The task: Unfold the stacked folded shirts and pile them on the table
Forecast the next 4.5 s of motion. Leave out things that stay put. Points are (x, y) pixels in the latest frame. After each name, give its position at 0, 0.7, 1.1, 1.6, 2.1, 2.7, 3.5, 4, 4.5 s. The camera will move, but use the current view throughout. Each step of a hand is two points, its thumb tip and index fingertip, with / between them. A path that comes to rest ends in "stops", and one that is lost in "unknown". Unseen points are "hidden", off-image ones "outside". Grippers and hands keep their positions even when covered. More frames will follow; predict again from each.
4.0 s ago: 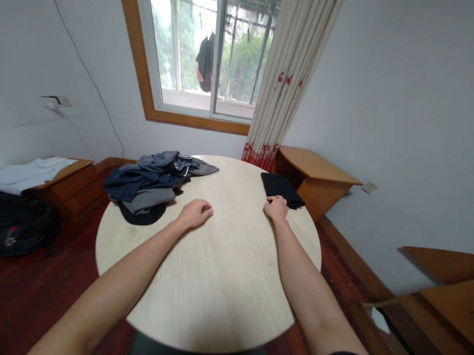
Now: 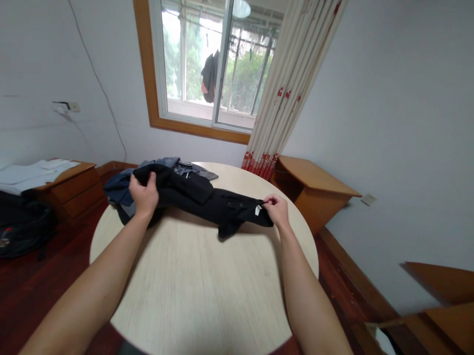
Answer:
black polo shirt: (204, 200) (214, 207) (219, 243) (222, 245) (227, 217) (224, 227) (228, 221) (216, 212) (136, 84)
left hand: (154, 173)/(149, 171) (206, 218)/(210, 206) (198, 213)/(207, 210) (209, 220)/(219, 215) (175, 189)/(175, 189) (196, 217)/(203, 196) (205, 221)/(210, 206) (217, 192)/(210, 183) (152, 73)/(143, 80)
right hand: (264, 205)/(262, 203) (232, 224)/(232, 214) (230, 227)/(224, 221) (236, 220)/(236, 218) (291, 199)/(292, 199) (244, 219)/(244, 210) (250, 198)/(252, 198) (256, 193)/(246, 191) (251, 195)/(244, 198)

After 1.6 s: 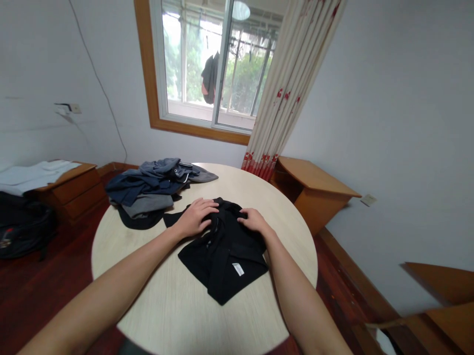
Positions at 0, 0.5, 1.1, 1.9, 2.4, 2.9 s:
black polo shirt: (221, 245) (227, 217) (224, 226) (228, 221) (218, 211) (137, 86)
left hand: (209, 219)/(219, 215) (176, 189)/(175, 189) (197, 216)/(203, 196) (205, 220)/(210, 206) (217, 192)/(210, 183) (153, 75)/(144, 82)
right hand: (236, 220)/(236, 217) (290, 199)/(291, 199) (244, 219)/(244, 210) (250, 198)/(251, 198) (255, 193)/(245, 191) (250, 195)/(243, 198)

